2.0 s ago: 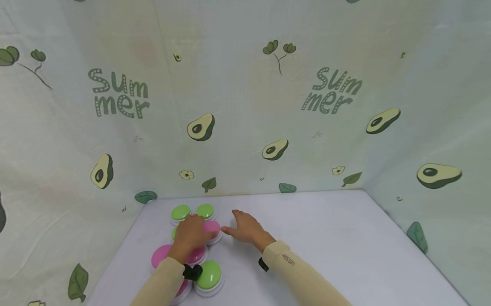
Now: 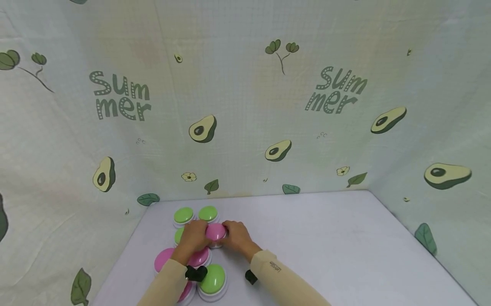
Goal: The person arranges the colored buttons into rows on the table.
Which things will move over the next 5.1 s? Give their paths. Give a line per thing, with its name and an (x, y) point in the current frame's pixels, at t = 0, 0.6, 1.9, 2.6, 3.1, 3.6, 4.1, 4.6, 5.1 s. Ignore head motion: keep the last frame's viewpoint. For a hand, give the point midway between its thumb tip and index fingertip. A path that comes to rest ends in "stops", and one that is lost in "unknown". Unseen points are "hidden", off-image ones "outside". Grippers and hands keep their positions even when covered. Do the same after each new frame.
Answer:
pink button with white base: (216, 233) (231, 229) (270, 222) stops
left hand: (211, 241) (227, 237) (267, 227) (267, 227) (265, 226) (265, 226) (265, 230) (259, 241) (228, 263)
right hand: (219, 238) (236, 233) (275, 225) (275, 226) (274, 226) (276, 225) (276, 226) (278, 230) (250, 243)

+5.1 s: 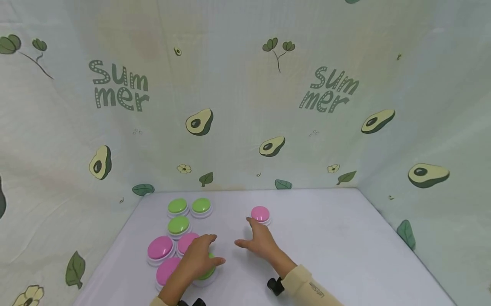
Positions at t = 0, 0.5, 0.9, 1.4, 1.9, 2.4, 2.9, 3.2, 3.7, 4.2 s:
green button with white base: (206, 269) (204, 266) (203, 266) (203, 266) (210, 264) (223, 256) (242, 243) (253, 233) (271, 220) (282, 215)
left hand: (220, 252) (201, 272) (197, 276) (198, 275) (203, 273) (216, 262) (236, 249) (247, 239) (267, 227) (279, 221)
right hand: (242, 234) (212, 264) (206, 272) (206, 272) (212, 270) (225, 261) (246, 247) (258, 238) (276, 225) (289, 220)

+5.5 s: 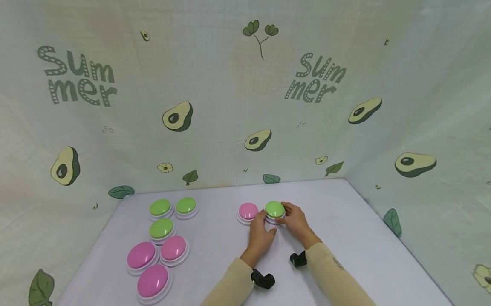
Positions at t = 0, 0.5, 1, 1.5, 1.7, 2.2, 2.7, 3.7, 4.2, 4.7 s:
left hand: (272, 222) (272, 224) (271, 226) (273, 226) (272, 226) (265, 235) (217, 238) (164, 258) stops
right hand: (281, 214) (281, 214) (282, 215) (282, 214) (281, 215) (286, 214) (265, 213) (190, 248) (183, 253) (180, 252)

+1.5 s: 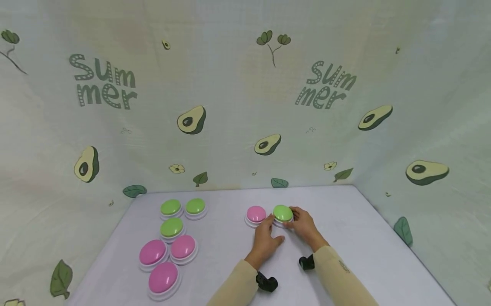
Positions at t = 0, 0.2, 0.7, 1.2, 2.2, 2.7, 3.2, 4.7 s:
pink button with white base: (183, 248) (183, 248) (183, 248) (183, 248) (183, 248) (183, 247) (183, 247) (227, 229)
left hand: (281, 229) (280, 229) (273, 238) (226, 238) (175, 255) (175, 257) (177, 255) (222, 235)
right hand: (290, 218) (289, 218) (294, 218) (274, 216) (200, 247) (193, 251) (190, 250) (232, 233)

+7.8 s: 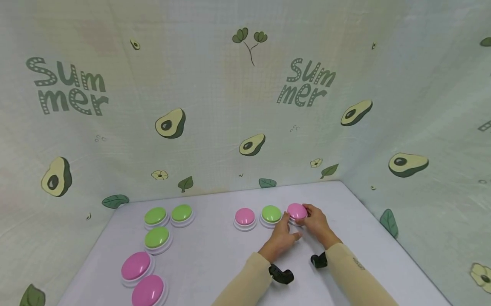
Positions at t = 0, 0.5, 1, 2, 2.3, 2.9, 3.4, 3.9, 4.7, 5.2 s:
magenta button with white base: (148, 292) (148, 292) (148, 292) (148, 292) (148, 292) (148, 292) (148, 292) (150, 291) (149, 292) (166, 280)
left hand: (298, 226) (297, 226) (298, 228) (298, 229) (295, 237) (259, 255) (206, 269) (154, 290) (143, 305) (159, 292)
right hand: (304, 215) (304, 214) (304, 215) (304, 216) (305, 216) (285, 214) (211, 248) (164, 283) (148, 299) (167, 287)

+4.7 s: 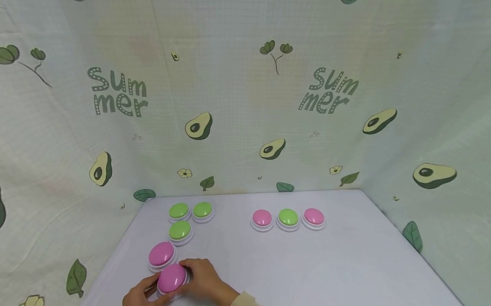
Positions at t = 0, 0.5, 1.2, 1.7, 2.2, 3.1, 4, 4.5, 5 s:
magenta button with white base: (172, 280) (188, 270) (230, 250) (261, 239) (293, 233) (337, 224) (340, 217) stops
left hand: (167, 289) (182, 279) (226, 257) (257, 245) (289, 239) (334, 239) (343, 235) stops
right hand: (173, 284) (190, 275) (235, 254) (265, 244) (301, 238) (347, 229) (349, 220) stops

